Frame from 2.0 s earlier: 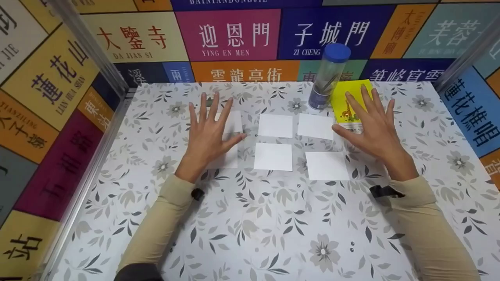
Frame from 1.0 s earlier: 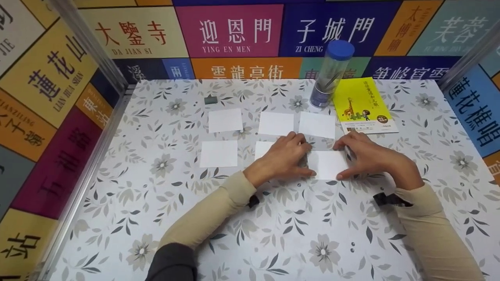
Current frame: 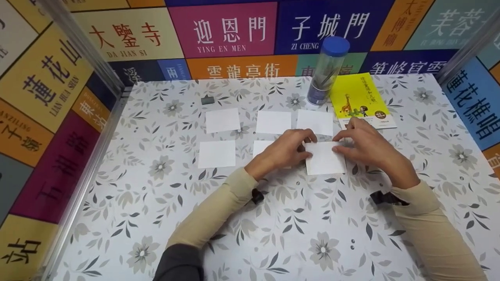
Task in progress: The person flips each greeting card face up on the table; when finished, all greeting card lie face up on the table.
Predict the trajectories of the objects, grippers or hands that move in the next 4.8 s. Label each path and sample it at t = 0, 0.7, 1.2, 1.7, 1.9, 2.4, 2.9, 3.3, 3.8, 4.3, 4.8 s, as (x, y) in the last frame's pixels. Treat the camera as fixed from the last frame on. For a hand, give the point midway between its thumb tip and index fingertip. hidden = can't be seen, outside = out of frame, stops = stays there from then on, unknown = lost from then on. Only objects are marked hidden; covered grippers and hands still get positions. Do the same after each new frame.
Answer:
greeting card with pink carnations: (325, 158) (338, 158) (332, 150) (334, 156) (330, 157) (327, 156) (330, 148) stops
greeting card with red calligraphy 桃李满天下: (263, 149) (263, 149) (263, 149) (263, 149) (263, 149) (263, 149) (263, 149) (268, 157) stops
left hand: (319, 145) (326, 131) (319, 130) (319, 150) (316, 153) (312, 148) (288, 142) (267, 150) stops
right hand: (338, 143) (342, 133) (336, 127) (330, 141) (332, 149) (331, 151) (306, 148) (284, 149) stops

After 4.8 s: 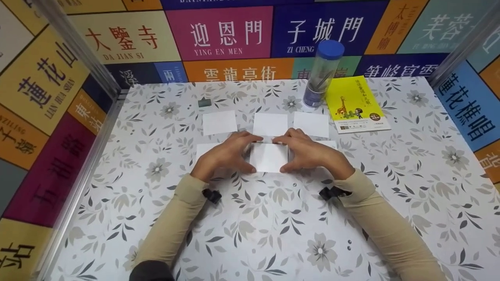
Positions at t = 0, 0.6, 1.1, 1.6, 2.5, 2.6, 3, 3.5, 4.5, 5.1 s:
greeting card with red calligraphy 老师您辛苦了: (205, 151) (205, 151) (205, 151) (205, 151) (205, 151) (205, 151) (205, 151) (217, 154) (212, 158) (217, 145)
left hand: (263, 152) (272, 135) (275, 130) (270, 154) (266, 148) (264, 145) (242, 142) (216, 147) (213, 154) (213, 133)
right hand: (282, 153) (274, 139) (277, 134) (283, 149) (282, 149) (280, 145) (260, 150) (223, 160) (221, 156) (218, 138)

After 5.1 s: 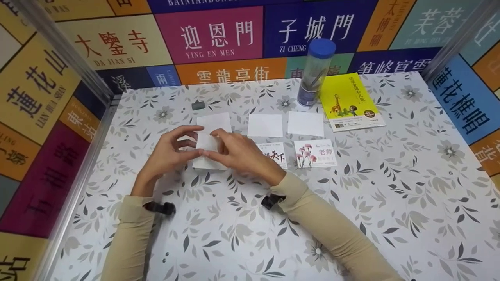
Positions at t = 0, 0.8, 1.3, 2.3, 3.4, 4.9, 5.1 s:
greeting card with red calligraphy 老师您辛苦了: (209, 150) (207, 158) stops
left hand: (206, 136) (207, 147) (210, 158) (221, 141) (302, 123) (304, 120) (304, 117)
right hand: (212, 141) (219, 156) (226, 161) (270, 131) (317, 121) (316, 122) (313, 117)

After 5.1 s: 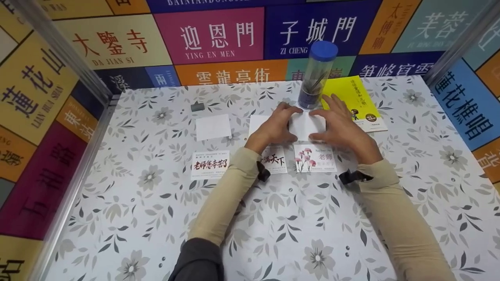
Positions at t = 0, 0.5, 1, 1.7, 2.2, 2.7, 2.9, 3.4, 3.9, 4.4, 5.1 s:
greeting card with red calligraphy 师恩难忘: (307, 126) (304, 116) (305, 126) (302, 127) (303, 128) (294, 128) stops
greeting card with blossom branch: (259, 124) (259, 124) (259, 124) (259, 124) (259, 124) (259, 124) (260, 129) (260, 128) (260, 128) (261, 123) (261, 111)
left hand: (304, 121) (313, 109) (301, 116) (297, 131) (298, 125) (269, 123) (262, 125) (262, 126) (262, 124) (262, 117) (272, 109)
right hand: (314, 120) (306, 103) (318, 109) (318, 121) (318, 120) (298, 121) (285, 122) (280, 125) (280, 121) (279, 120) (269, 106)

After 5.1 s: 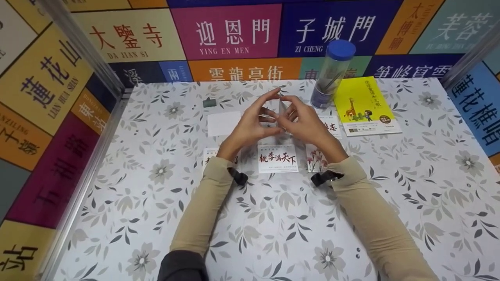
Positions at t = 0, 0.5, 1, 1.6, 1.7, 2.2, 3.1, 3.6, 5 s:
greeting card with blossom branch: (280, 109) (283, 110) (279, 123) (277, 126) (277, 126) (273, 126) (279, 125) stops
left hand: (286, 107) (274, 107) (269, 115) (269, 124) (270, 124) (266, 113) (212, 120) (216, 125) (221, 123)
right hand: (283, 104) (300, 92) (296, 111) (292, 125) (292, 126) (286, 121) (243, 126) (238, 130) (242, 131)

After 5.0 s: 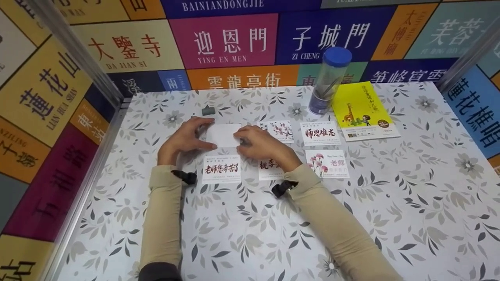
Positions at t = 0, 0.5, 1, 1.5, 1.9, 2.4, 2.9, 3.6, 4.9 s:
greeting card with sunflowers: (223, 135) (223, 136) (224, 138) (224, 137) (224, 136) (225, 135) (225, 135) (229, 117) (226, 136)
left hand: (220, 131) (219, 132) (222, 135) (222, 134) (223, 132) (224, 133) (225, 131) (229, 111) (218, 127)
right hand: (241, 139) (241, 139) (241, 141) (241, 141) (241, 141) (241, 141) (241, 139) (233, 122) (245, 140)

